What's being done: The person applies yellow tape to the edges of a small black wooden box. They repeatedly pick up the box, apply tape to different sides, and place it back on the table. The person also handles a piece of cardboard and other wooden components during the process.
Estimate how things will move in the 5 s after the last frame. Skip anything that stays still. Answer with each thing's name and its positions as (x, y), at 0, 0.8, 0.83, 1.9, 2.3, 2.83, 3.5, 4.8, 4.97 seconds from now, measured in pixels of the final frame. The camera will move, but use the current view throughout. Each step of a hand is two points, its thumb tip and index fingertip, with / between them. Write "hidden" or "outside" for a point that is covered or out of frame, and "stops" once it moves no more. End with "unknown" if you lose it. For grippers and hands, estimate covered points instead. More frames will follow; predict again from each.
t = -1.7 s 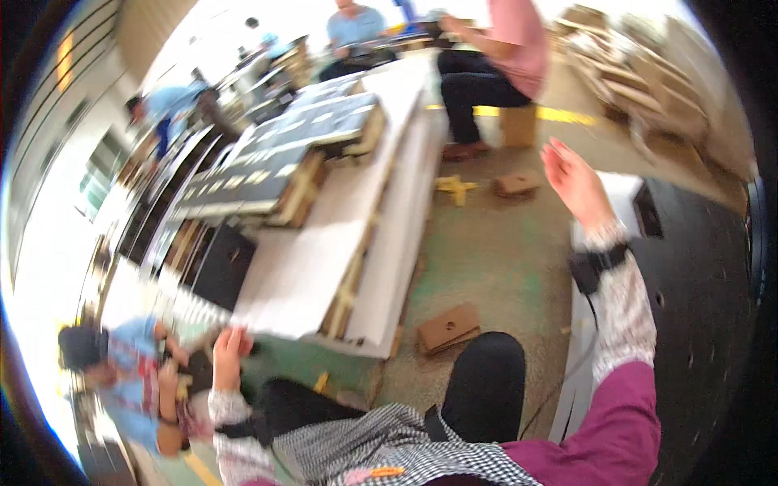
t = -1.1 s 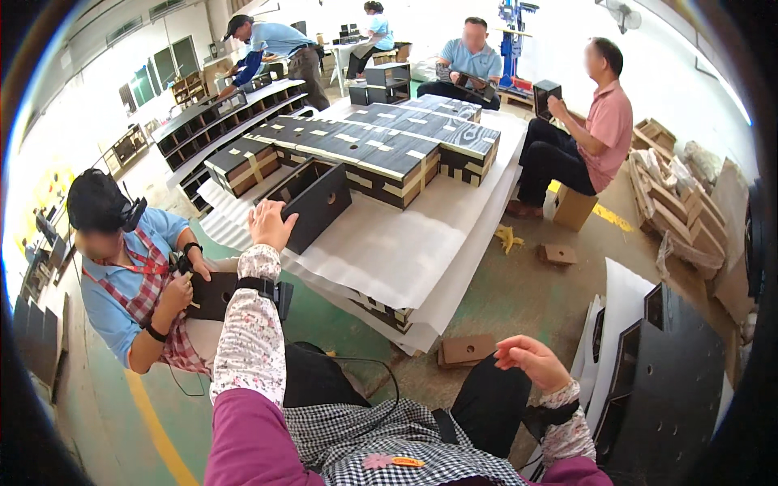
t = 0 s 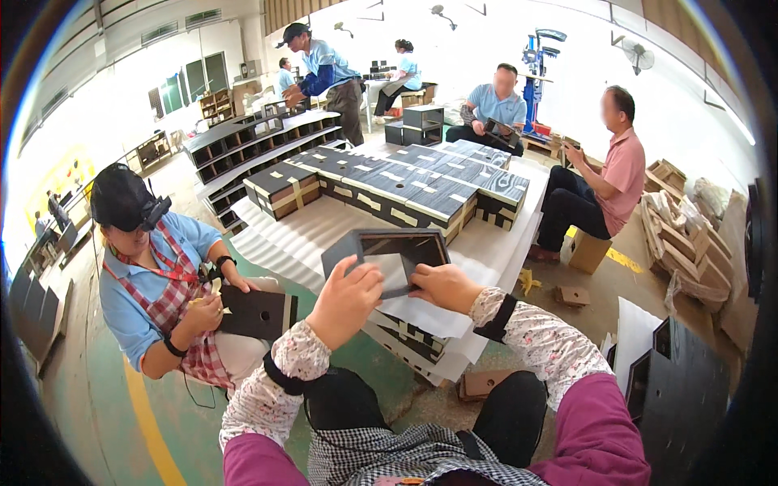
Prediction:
small black open wooden box: (387, 260) (641, 274) (644, 276) (660, 323) (661, 322) (661, 322) (661, 322) hidden hidden
black wooden box with taped edges: (440, 208) (440, 208) (440, 208) (440, 208) (440, 208) (440, 208) (440, 208) (449, 226) (449, 229)
brown panel with a round hole: hidden hidden hidden hidden hidden hidden (466, 220) (457, 245) (456, 245)
left hand: (376, 302)/(380, 288) (332, 351)/(335, 340) (332, 350)/(335, 340) (309, 353)/(314, 349) (360, 356)/(364, 350) (418, 320)/(417, 316) (422, 261)/(423, 257) (444, 234)/(456, 221) (442, 238)/(447, 224)
right hand: (412, 297)/(416, 283) (631, 274)/(627, 273) (634, 275)/(630, 275) (646, 313)/(643, 310) (622, 293)/(621, 292) (492, 328)/(472, 319) (474, 322)/(465, 317) (500, 313)/(492, 309) (509, 299)/(504, 293)

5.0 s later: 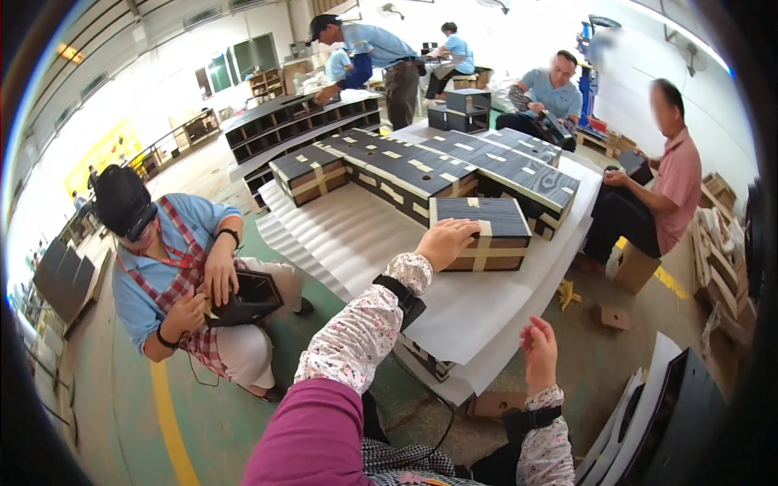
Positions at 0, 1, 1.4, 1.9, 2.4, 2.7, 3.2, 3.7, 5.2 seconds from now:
black wooden box with taped edges: (480, 233) (470, 250) (450, 271) (456, 267) (458, 267) (455, 269) (458, 265) (460, 277) hidden
brown panel with a round hole: (483, 255) (468, 276) (447, 304) (462, 302) (467, 300) (459, 301) (462, 301) (474, 313) hidden
yellow masking tape strips: hidden hidden hidden hidden hidden hidden hidden (491, 285) (496, 268)
left hand: (470, 243)/(478, 227) (431, 278)/(417, 260) (418, 301)/(389, 264) (476, 296)/(481, 252) (483, 295)/(483, 250) unknown
right hand: (536, 327)/(532, 317) (504, 288)/(519, 271) (508, 305)/(508, 287) (506, 305)/(507, 293) (519, 286)/(512, 280) (515, 288)/(510, 280) (513, 295)/(508, 282) (496, 295)/(492, 280) (494, 293)/(492, 283)

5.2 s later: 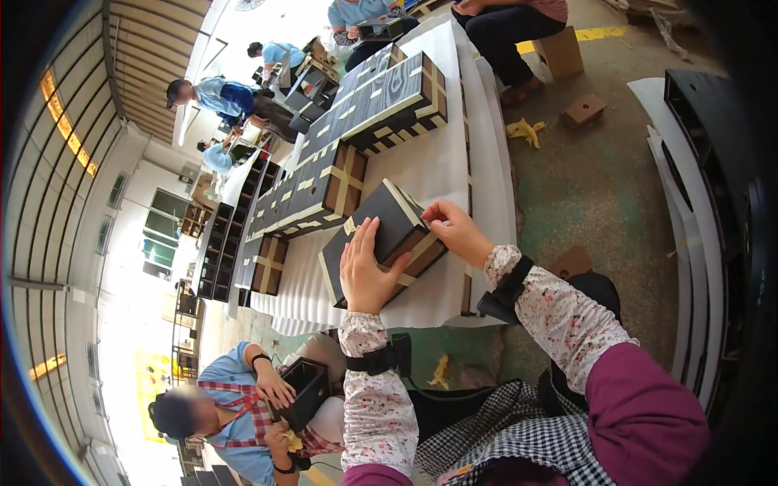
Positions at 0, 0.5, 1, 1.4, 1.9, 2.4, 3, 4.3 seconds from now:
yellow masking tape strips: (413, 204) (416, 210) (422, 212) (414, 208) (414, 206) (418, 209) (419, 211) (434, 215)
right hand: (433, 224)/(424, 217) (434, 223)/(426, 218) (440, 225)/(428, 215) (432, 226)/(419, 201) (433, 228)/(412, 190) (440, 223)/(428, 202) (432, 219)/(430, 213) (442, 235)/(437, 219)

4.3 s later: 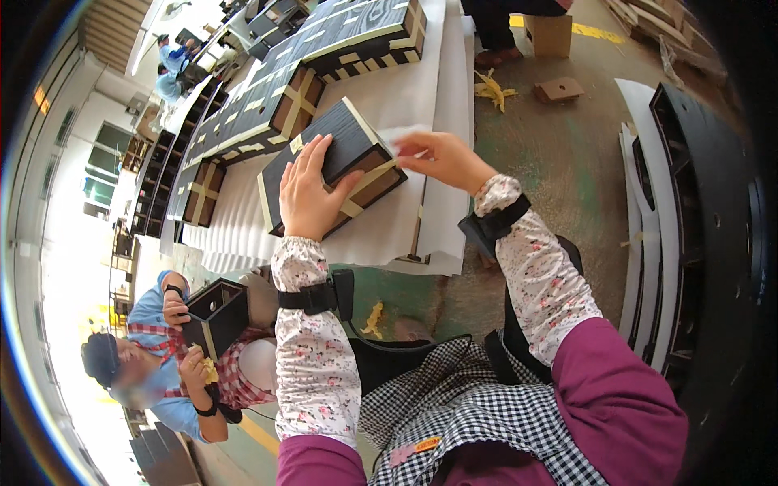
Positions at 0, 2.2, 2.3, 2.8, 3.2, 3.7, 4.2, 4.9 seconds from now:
black wooden box with taped edges: (333, 168) (321, 181) (323, 179) (320, 185) stops
brown panel with a round hole: (353, 203) (355, 189) (358, 185) (350, 195) stops
yellow masking tape strips: (394, 143) (410, 289) (408, 261) (460, 277) (441, 320) (426, 278) (419, 266) (399, 180)
left hand: (360, 174)/(326, 137) (347, 182)/(324, 155) (350, 181)/(327, 151) (447, 282)/(447, 258) (437, 321)/(439, 298) (425, 325)/(408, 269) (413, 316)/(377, 262) (338, 253)/(331, 223)
right hand: (401, 165)/(396, 148) (422, 301)/(426, 293) (423, 276)/(430, 268) (463, 245)/(471, 255) (453, 255)/(436, 242) (449, 249)/(413, 271) (462, 253)/(450, 231) (413, 192)/(403, 185)

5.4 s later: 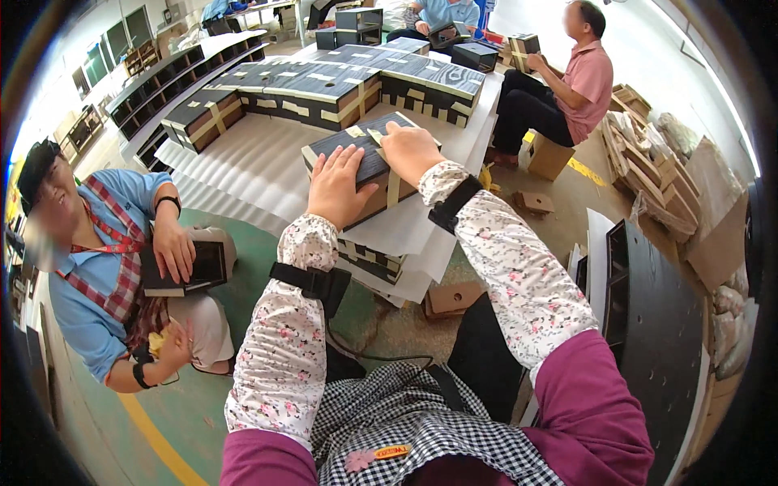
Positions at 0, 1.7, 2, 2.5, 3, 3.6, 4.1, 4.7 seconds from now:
brown panel with a round hole: (388, 194) (387, 189) (391, 194) (387, 189) (393, 188) (393, 187) (389, 188) (378, 155)
yellow masking tape strips: (378, 137) (425, 153) (368, 136) (373, 113) (385, 136) (423, 222) (399, 174) (424, 216)
left hand: (371, 185)/(359, 150) (371, 184)/(358, 149) (376, 187)/(365, 151) (374, 186)/(361, 151) (379, 182)/(366, 147) (376, 183)/(362, 148) (370, 181)/(357, 147) (360, 140)/(343, 124)
right hand: (389, 148)/(392, 151) (443, 179)/(438, 174) (384, 148)/(384, 148) (384, 124)/(386, 123) (409, 139)/(402, 142) (438, 232)/(435, 217) (403, 179)/(402, 191) (442, 232)/(452, 233)

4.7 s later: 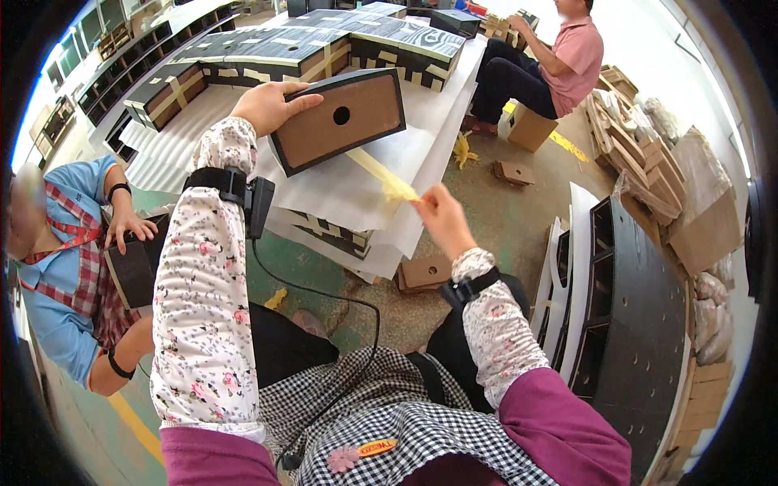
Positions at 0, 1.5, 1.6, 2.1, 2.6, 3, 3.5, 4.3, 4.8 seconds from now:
black wooden box with taped edges: (336, 118) (341, 131) (338, 132) (343, 134) (338, 138) (343, 133) (338, 137) (341, 139) (348, 135)
brown panel with a round hole: (340, 118) (454, 205) (458, 213) (426, 275) (423, 276) (426, 274) (434, 277) (418, 278) (443, 269)
yellow masking tape strips: (394, 186) (468, 231) (462, 223) (407, 281) (408, 278) (417, 283) (423, 274) (438, 269) (466, 167)
left hand: (320, 102)/(303, 87) (323, 147)/(315, 108) (316, 146)/(311, 109) (305, 139)/(308, 104) (299, 144)/(304, 108) (308, 142)/(311, 105) (303, 142)/(308, 107) (301, 146)/(307, 111) (310, 150)/(319, 118)
right hand: (415, 203)/(425, 204) (466, 214)/(452, 194) (460, 218)/(455, 208) (408, 284)/(417, 289) (407, 280)/(410, 287) (424, 271)/(419, 273) (416, 278)/(422, 280) (446, 262)/(435, 266) (478, 160)/(463, 163)

